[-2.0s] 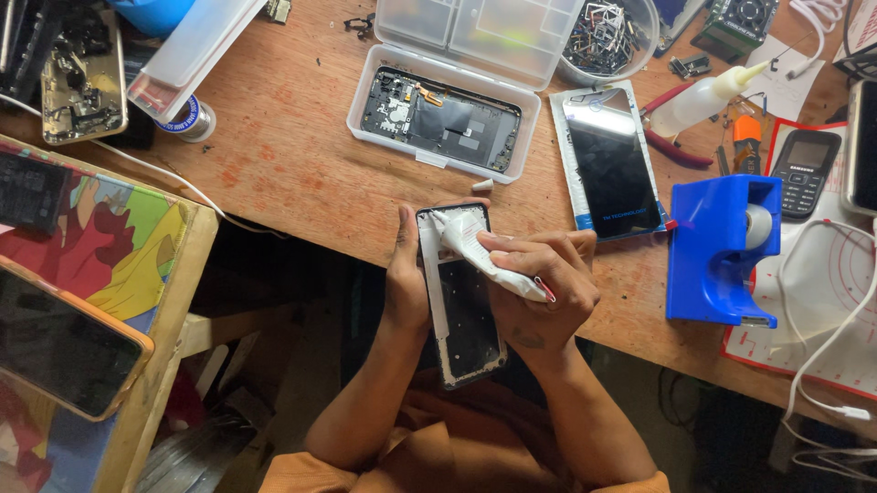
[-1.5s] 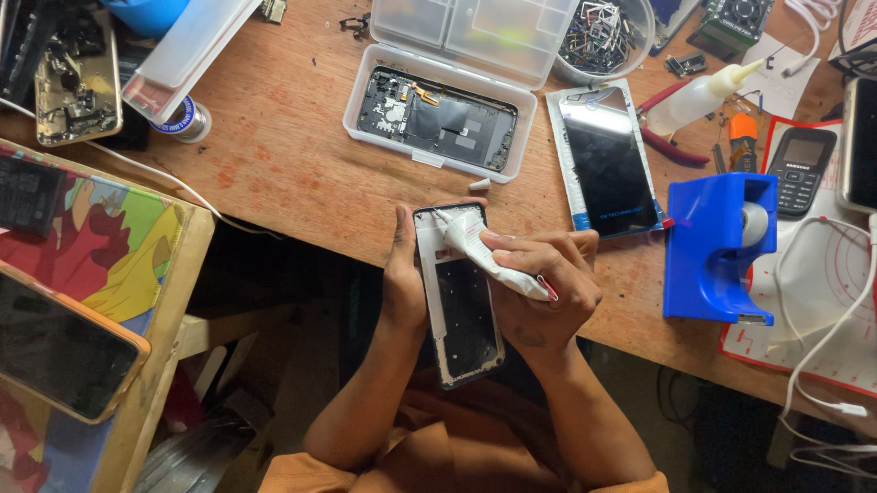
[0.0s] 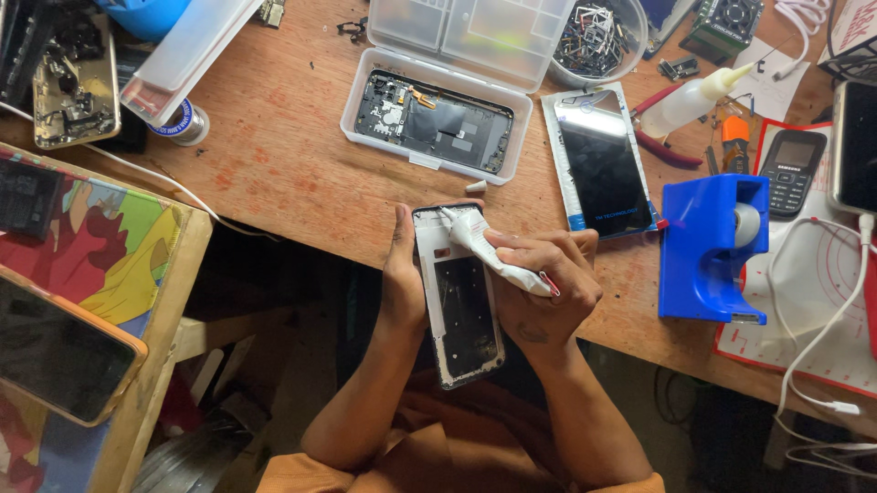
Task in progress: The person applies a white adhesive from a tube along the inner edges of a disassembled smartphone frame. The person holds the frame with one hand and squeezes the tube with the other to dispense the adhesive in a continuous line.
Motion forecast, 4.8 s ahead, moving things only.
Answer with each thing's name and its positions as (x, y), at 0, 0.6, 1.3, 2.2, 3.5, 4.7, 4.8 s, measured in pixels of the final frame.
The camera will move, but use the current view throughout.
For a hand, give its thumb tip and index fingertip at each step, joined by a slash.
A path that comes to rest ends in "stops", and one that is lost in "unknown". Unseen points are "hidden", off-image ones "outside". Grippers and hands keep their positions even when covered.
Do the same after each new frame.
white adhesive tube: (493, 257) (492, 258) (493, 260) (497, 259) (503, 260) (516, 261) (513, 260)
right hand: (484, 244)/(502, 256) (484, 247)/(504, 259) (481, 250)/(505, 260) (490, 249)/(508, 258) (490, 252)/(513, 260) (504, 249)/(521, 258) (502, 251)/(520, 260)

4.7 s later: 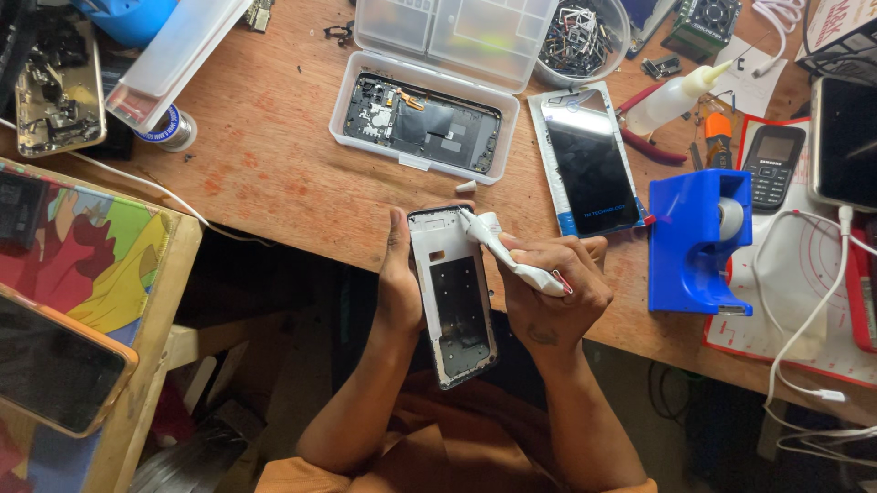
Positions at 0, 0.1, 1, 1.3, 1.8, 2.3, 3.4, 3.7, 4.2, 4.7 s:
white adhesive tube: (510, 259) (507, 259) (510, 258) (514, 257) (515, 257) (515, 257) (530, 258) (524, 256) (606, 227) (649, 248)
left hand: (389, 211)/(465, 207) (391, 211)/(464, 207) (388, 212)/(463, 205) (390, 213)/(463, 207) (392, 211)/(463, 207) (391, 211)/(461, 206) (399, 215)/(466, 214) (399, 215)/(465, 207) (386, 201)/(468, 197) (384, 203)/(457, 188)
right hand: (497, 247)/(515, 256) (496, 250)/(514, 258) (494, 247)/(514, 256) (494, 245)/(514, 254) (497, 244)/(517, 255) (495, 245)/(516, 253) (508, 243)/(525, 255) (503, 242)/(524, 253) (618, 226)/(617, 198) (683, 254)/(649, 245)

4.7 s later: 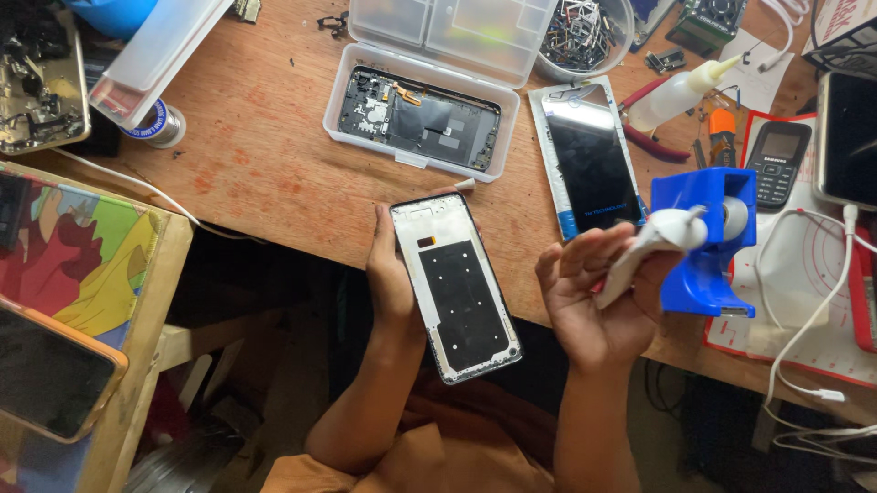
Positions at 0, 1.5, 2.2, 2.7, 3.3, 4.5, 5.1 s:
black and silver smartphone frame: (454, 288) (524, 218) (510, 271) (487, 250) (497, 261) (499, 271) (499, 271)
white adhesive tube: (644, 251) (627, 251) (649, 233) (635, 250) (553, 288) (504, 277) (503, 277)
left hand: (376, 205)/(450, 191) (457, 255)/(492, 204) (378, 228)/(477, 235) (385, 224)/(458, 204) (407, 222)/(479, 215) (410, 227)/(481, 222) (412, 228)/(485, 225)
right hand: (678, 256)/(644, 248) (668, 261)/(640, 223) (696, 243)/(663, 203) (678, 262)/(639, 213) (528, 291)/(550, 273) (484, 278)/(498, 270) (483, 274)/(499, 271)

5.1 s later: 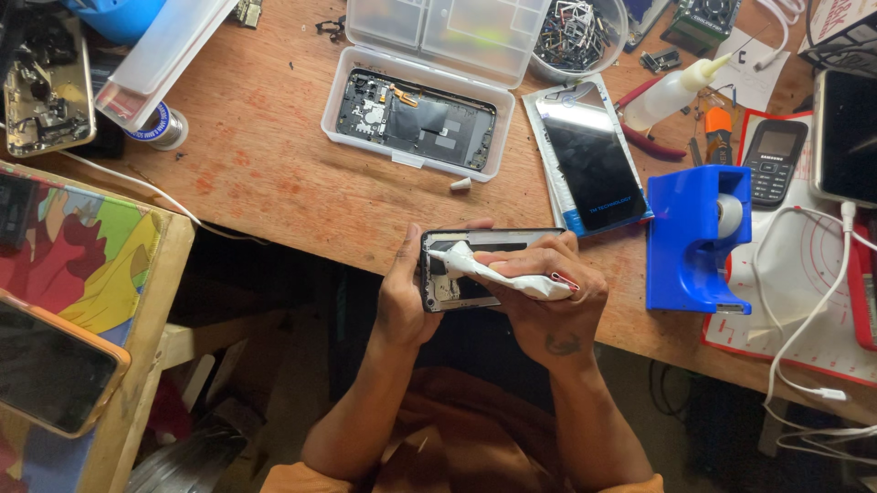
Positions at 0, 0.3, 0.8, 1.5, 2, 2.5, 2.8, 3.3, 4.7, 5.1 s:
white adhesive tube: (499, 274) (500, 271) (501, 270) (502, 269) (503, 267) (498, 270) (493, 279) (489, 280) (479, 289) (479, 291)
right hand: (478, 271)/(494, 268) (477, 268)/(495, 265) (476, 268)/(494, 265) (477, 267)/(495, 264) (480, 263)/(498, 262) (482, 265)/(495, 263) (478, 276)/(490, 271) (475, 274)/(488, 272) (474, 284)/(482, 284) (474, 284)/(481, 283)

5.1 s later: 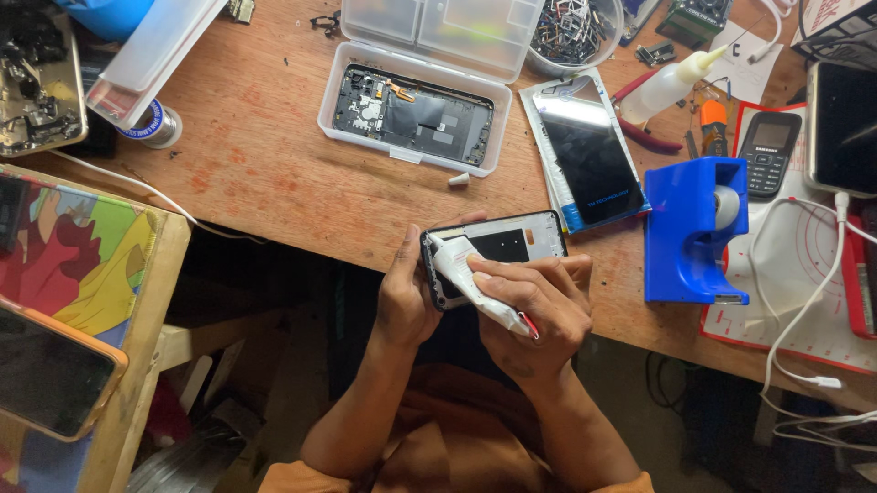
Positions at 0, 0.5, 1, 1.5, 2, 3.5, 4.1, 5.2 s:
white adhesive tube: (477, 286) (481, 289) (492, 286) (486, 289) (484, 291) (506, 286) (507, 287) (517, 284)
right hand: (472, 279)/(479, 279) (478, 280)/(485, 281) (487, 277)/(492, 278) (481, 282)/(487, 281) (479, 284)/(487, 283) (498, 276)/(506, 280) (502, 275)/(509, 280) (509, 274)/(517, 276)

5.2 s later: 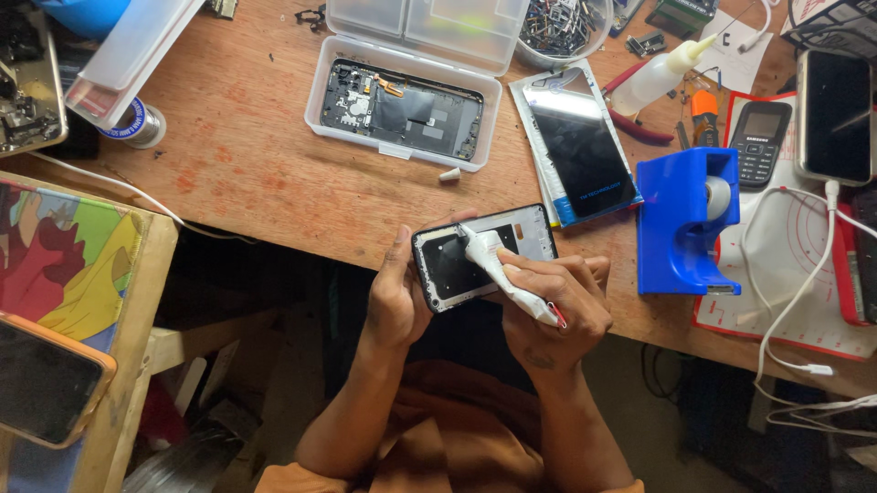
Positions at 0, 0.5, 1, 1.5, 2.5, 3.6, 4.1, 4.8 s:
white adhesive tube: (507, 279) (503, 281) (509, 278) (511, 278) (520, 278) (528, 276) (528, 275) (540, 271)
right hand: (498, 270)/(507, 272) (496, 271)/(505, 275) (497, 272)/(509, 273) (506, 270)/(512, 273) (518, 267)/(522, 271) (525, 264)/(528, 266) (528, 262)/(528, 266) (538, 260)/(542, 265)

